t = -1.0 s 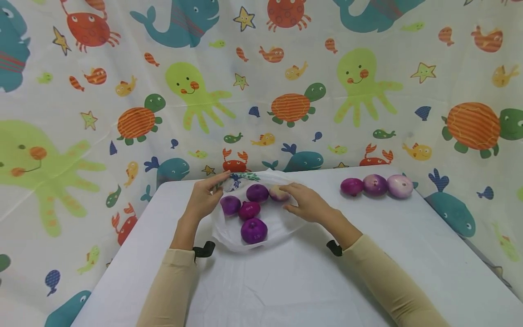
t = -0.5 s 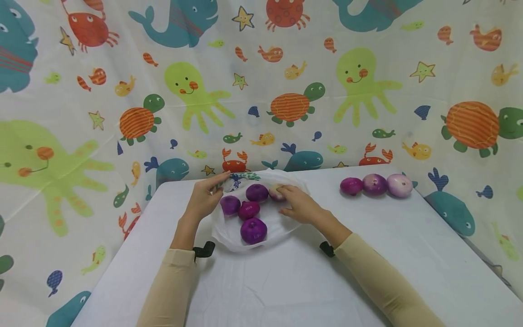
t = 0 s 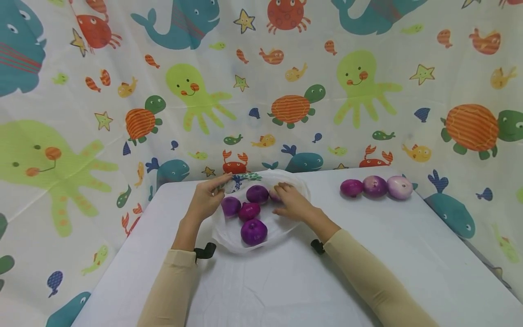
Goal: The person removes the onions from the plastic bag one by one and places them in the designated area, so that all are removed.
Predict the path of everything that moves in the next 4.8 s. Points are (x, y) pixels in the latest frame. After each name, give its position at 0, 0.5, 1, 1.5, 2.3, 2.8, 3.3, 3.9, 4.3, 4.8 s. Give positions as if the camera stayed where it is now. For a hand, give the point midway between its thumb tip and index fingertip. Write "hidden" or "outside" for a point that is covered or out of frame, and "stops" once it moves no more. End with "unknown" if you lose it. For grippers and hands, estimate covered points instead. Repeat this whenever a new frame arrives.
cream-white onion: (276, 193) (276, 195) (275, 201) (276, 203) (279, 191) (286, 184) (295, 177) (303, 172) (308, 171) (317, 173)
right hand: (269, 200) (270, 198) (268, 204) (266, 206) (269, 194) (277, 185) (285, 177) (293, 172) (300, 172) (310, 173)

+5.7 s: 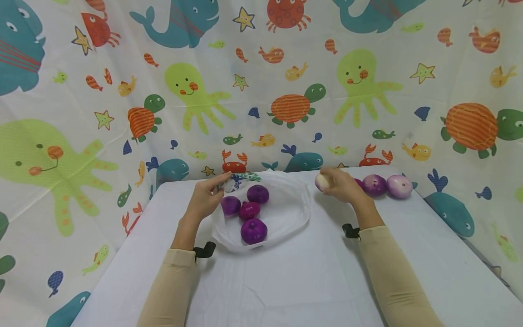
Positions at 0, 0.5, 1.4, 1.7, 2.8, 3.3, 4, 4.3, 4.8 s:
right hand: (318, 182) (319, 185) (319, 190) (317, 188) (308, 174) (291, 175) (271, 190) (265, 197) (258, 206)

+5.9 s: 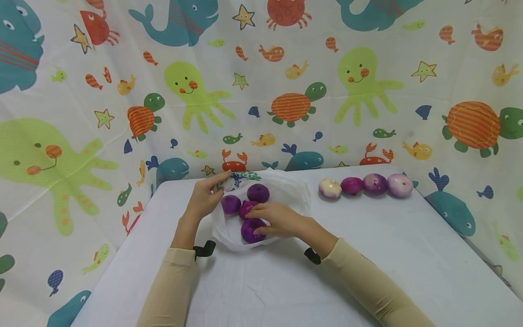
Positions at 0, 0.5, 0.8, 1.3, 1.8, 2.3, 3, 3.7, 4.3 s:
large purple onion: (253, 231) (253, 231) (254, 231) (254, 231) (256, 224) (260, 216) (272, 203) (290, 189) (309, 184)
right hand: (246, 227) (243, 233) (244, 235) (243, 236) (246, 228) (251, 221) (261, 208) (281, 193) (300, 187)

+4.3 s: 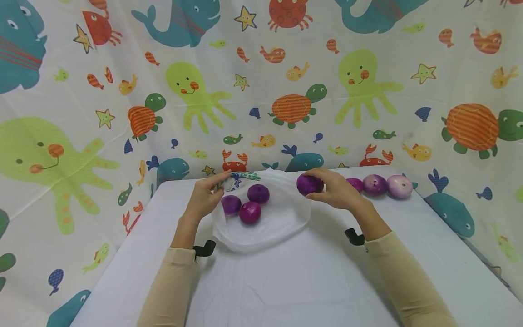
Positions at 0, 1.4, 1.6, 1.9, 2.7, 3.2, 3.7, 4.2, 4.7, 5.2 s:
large purple onion: (310, 184) (356, 177) (362, 179) (374, 182) (391, 189) (398, 192) (406, 199) (408, 202) stops
right hand: (301, 187) (348, 179) (355, 180) (367, 183) (383, 191) (391, 192) (400, 199) (401, 202) (404, 204) (408, 204)

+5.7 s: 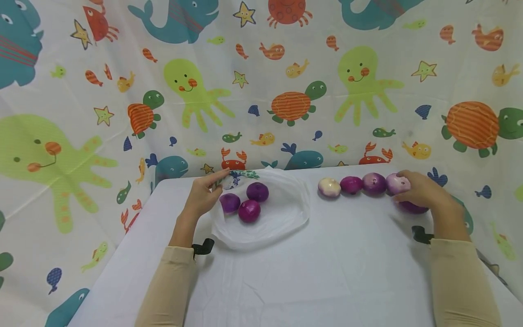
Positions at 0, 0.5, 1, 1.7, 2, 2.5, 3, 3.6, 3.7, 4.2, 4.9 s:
magenta onion: (249, 211) (249, 211) (249, 211) (249, 211) (249, 211) (246, 211) (249, 215) (252, 219) (252, 218) (254, 212) (267, 192)
right hand: (392, 188) (364, 176) (338, 177) (270, 190) (248, 201) (242, 212) (242, 220) (242, 222) (243, 223) (245, 217) (258, 196)

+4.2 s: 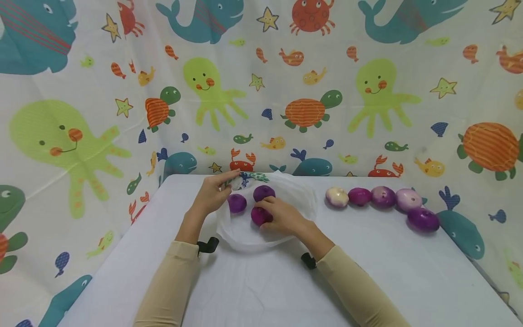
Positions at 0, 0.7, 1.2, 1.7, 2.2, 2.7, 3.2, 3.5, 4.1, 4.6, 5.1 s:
magenta onion: (261, 214) (277, 195) (292, 188) (308, 183) (325, 185) (344, 187) (360, 194) (367, 196) (377, 203) (386, 208) (390, 211)
right hand: (252, 218) (267, 198) (283, 189) (300, 184) (316, 187) (335, 189) (350, 195) (356, 197) (366, 203) (375, 207) (381, 212)

